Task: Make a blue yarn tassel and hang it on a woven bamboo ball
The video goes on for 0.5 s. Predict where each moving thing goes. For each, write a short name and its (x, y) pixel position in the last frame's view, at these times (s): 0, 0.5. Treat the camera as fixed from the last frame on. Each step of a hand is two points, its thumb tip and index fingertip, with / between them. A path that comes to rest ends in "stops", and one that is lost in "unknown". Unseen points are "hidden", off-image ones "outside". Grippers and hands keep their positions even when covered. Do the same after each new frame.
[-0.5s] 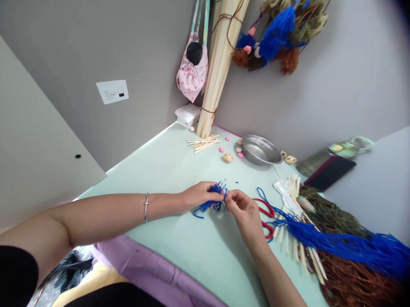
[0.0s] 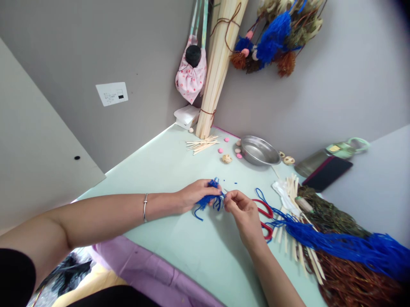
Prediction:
right hand: (224, 199)/(226, 202) (228, 192)/(228, 198)

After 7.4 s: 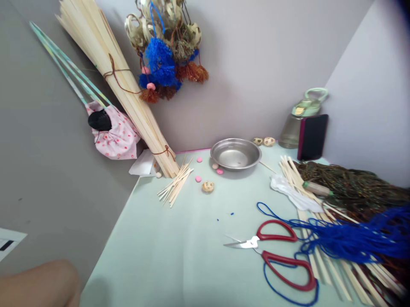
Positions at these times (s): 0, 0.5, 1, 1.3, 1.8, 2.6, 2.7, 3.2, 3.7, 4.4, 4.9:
small blue yarn tassel: hidden hidden (184, 245) (200, 221) (198, 214) (189, 213) (190, 212) (205, 235) (201, 224) (200, 224) (203, 230)

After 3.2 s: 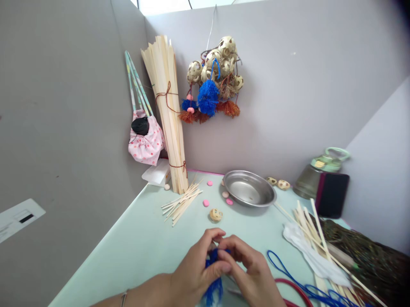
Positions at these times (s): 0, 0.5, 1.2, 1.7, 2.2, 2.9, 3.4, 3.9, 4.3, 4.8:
small blue yarn tassel: (213, 271) (207, 256) (206, 256) (208, 264) (208, 267) (204, 264) (204, 262) (205, 262) (205, 264) (207, 271)
red-handled scissors: (281, 295) (281, 295) (281, 295) (281, 295) (281, 295) (258, 299) (273, 280) (287, 257) (261, 252) (274, 263)
left hand: (228, 263)/(227, 237) (221, 242)/(220, 243) (215, 233)/(212, 245) (219, 242)/(217, 246) (219, 247)/(216, 252) (215, 243)/(212, 246) (213, 242)/(211, 244) (214, 243)/(211, 245) (216, 245)/(213, 246) (220, 249)/(217, 252)
right hand: (219, 250)/(219, 256) (224, 235)/(225, 239) (217, 242)/(220, 256) (218, 239)/(219, 248) (216, 246)/(219, 250) outside/(243, 285) (252, 248)/(248, 247) (273, 231)/(260, 224) (242, 242)/(243, 225) (222, 245)/(223, 259)

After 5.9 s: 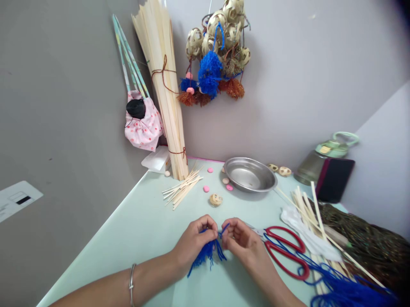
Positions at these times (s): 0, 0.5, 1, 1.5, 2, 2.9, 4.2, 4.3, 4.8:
left hand: (218, 234)/(216, 235) (219, 233)/(216, 234) (219, 228)/(214, 231) (224, 232)/(219, 236) (218, 223)/(214, 230) (221, 231)/(218, 234) (220, 233)/(216, 228) (223, 235)/(218, 232) (224, 231)/(220, 237)
right hand: (220, 232)/(223, 232) (220, 235)/(223, 239) (221, 240)/(224, 243) (225, 242)/(227, 243) (222, 237)/(225, 242) (223, 236)/(225, 231) (230, 223)/(230, 239) (224, 229)/(229, 248) (225, 226)/(228, 245)

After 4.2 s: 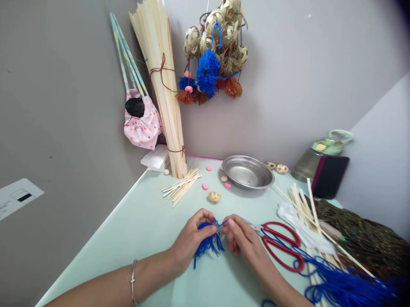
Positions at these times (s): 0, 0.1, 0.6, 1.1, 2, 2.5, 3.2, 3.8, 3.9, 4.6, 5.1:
left hand: (219, 228)/(215, 224) (221, 230)/(217, 227) (222, 226)/(219, 232) (222, 231)/(218, 232) (223, 231)/(219, 232) (219, 232)/(217, 231) (221, 234)/(219, 232) (215, 216)/(212, 221) (215, 216)/(211, 220) (222, 234)/(220, 232) (220, 227)/(217, 227)
right hand: (228, 219)/(228, 234) (222, 224)/(227, 243) (223, 222)/(226, 239) (222, 223)/(224, 234) (222, 227)/(223, 225) (219, 230)/(222, 227) (221, 231)/(222, 228) (219, 230)/(220, 229) (219, 231)/(221, 229) (219, 232)/(223, 226) (219, 231)/(221, 230)

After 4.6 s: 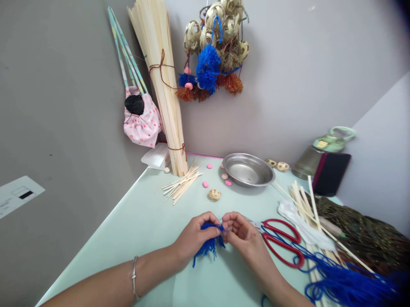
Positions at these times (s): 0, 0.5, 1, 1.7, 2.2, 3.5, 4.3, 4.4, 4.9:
left hand: (222, 231)/(220, 228) (220, 224)/(218, 224) (224, 226)/(221, 230) (223, 229)/(219, 227) (221, 227)/(218, 228) (222, 227)/(217, 227) (219, 220)/(215, 222) (219, 218)/(214, 221) (222, 225)/(220, 227)
right hand: (219, 229)/(223, 223) (219, 228)/(221, 227) (226, 219)/(225, 221) (230, 218)/(228, 227) (222, 223)/(222, 232) (221, 228)/(223, 235) (219, 229)/(223, 238) (219, 232)/(224, 240) (221, 225)/(223, 230)

